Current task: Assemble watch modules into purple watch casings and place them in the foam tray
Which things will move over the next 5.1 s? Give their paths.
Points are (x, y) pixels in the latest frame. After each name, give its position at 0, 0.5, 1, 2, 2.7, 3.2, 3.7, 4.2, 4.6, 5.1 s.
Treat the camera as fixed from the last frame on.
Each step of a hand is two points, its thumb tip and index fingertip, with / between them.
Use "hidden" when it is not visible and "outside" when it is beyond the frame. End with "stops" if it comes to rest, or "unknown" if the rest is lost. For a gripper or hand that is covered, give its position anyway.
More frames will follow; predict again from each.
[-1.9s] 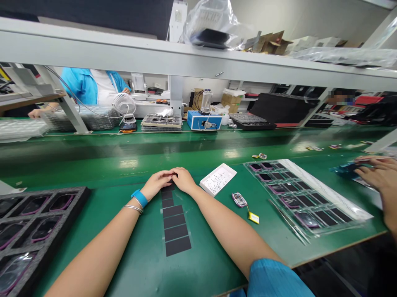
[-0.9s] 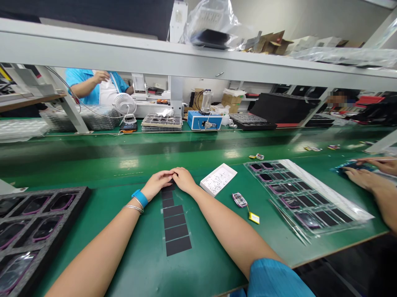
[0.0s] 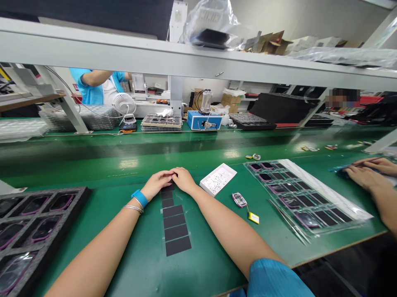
watch module with yellow battery: (256, 157) (256, 157) (256, 157) (256, 157) (256, 157) (256, 157) (256, 157) (256, 157) (237, 151) (228, 148)
right hand: (174, 175)/(167, 175) (173, 175)/(167, 175) (174, 176)/(167, 175) (174, 176)/(168, 175) (174, 176)/(168, 175) (174, 176)/(168, 175) (174, 175)/(167, 175) (177, 167)/(170, 164) (225, 145)/(227, 145) (229, 150)/(229, 147)

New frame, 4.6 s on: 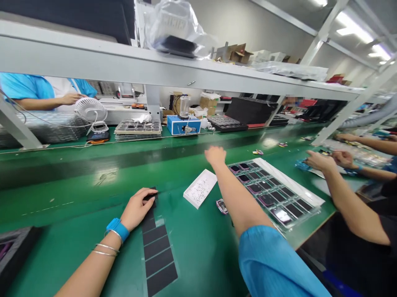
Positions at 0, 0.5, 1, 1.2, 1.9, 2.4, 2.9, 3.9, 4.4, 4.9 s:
watch module with yellow battery: (215, 161) (209, 155) (152, 223) (141, 244) (151, 230) (139, 229) stops
left hand: (157, 196)/(160, 193) (156, 195)/(159, 192) (164, 216)/(161, 192) (156, 229)/(153, 205) (150, 228)/(155, 214) (148, 232)/(148, 210) (148, 233)/(147, 212) (150, 226)/(149, 211) (147, 223)/(146, 210) (152, 229)/(148, 212)
right hand: (205, 151)/(208, 151) (210, 155)/(210, 151) (155, 206)/(154, 197) (150, 218)/(151, 207) (157, 210)/(154, 212) (150, 227)/(150, 228) (150, 228)/(149, 228) (150, 227)/(153, 228) (194, 185)/(192, 185) (157, 220)/(155, 223)

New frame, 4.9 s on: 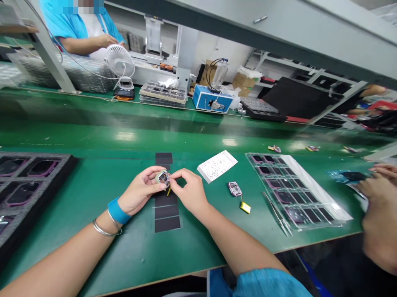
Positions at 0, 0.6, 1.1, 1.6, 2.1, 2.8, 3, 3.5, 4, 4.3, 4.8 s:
watch module with yellow battery: (163, 179) (157, 174) (166, 186) (164, 187) (157, 179) (154, 177) (154, 177) (155, 178) (156, 178) (157, 181) (158, 187)
left hand: (168, 185)/(165, 170) (158, 174)/(158, 164) (168, 188)/(170, 176) (170, 183)/(171, 178) (162, 176)/(161, 172) (158, 172)/(156, 167) (156, 172)/(155, 166) (159, 173)/(158, 167) (160, 173)/(158, 168) (164, 177)/(163, 171) (168, 179)/(168, 176)
right hand: (172, 179)/(169, 181) (165, 185)/(166, 177) (171, 178)/(167, 170) (170, 179)/(163, 173) (172, 174)/(169, 173) (167, 181)/(164, 180) (168, 181)/(164, 180) (166, 179)/(165, 181) (169, 178)/(168, 180) (168, 182)/(170, 185) (165, 187)/(168, 182)

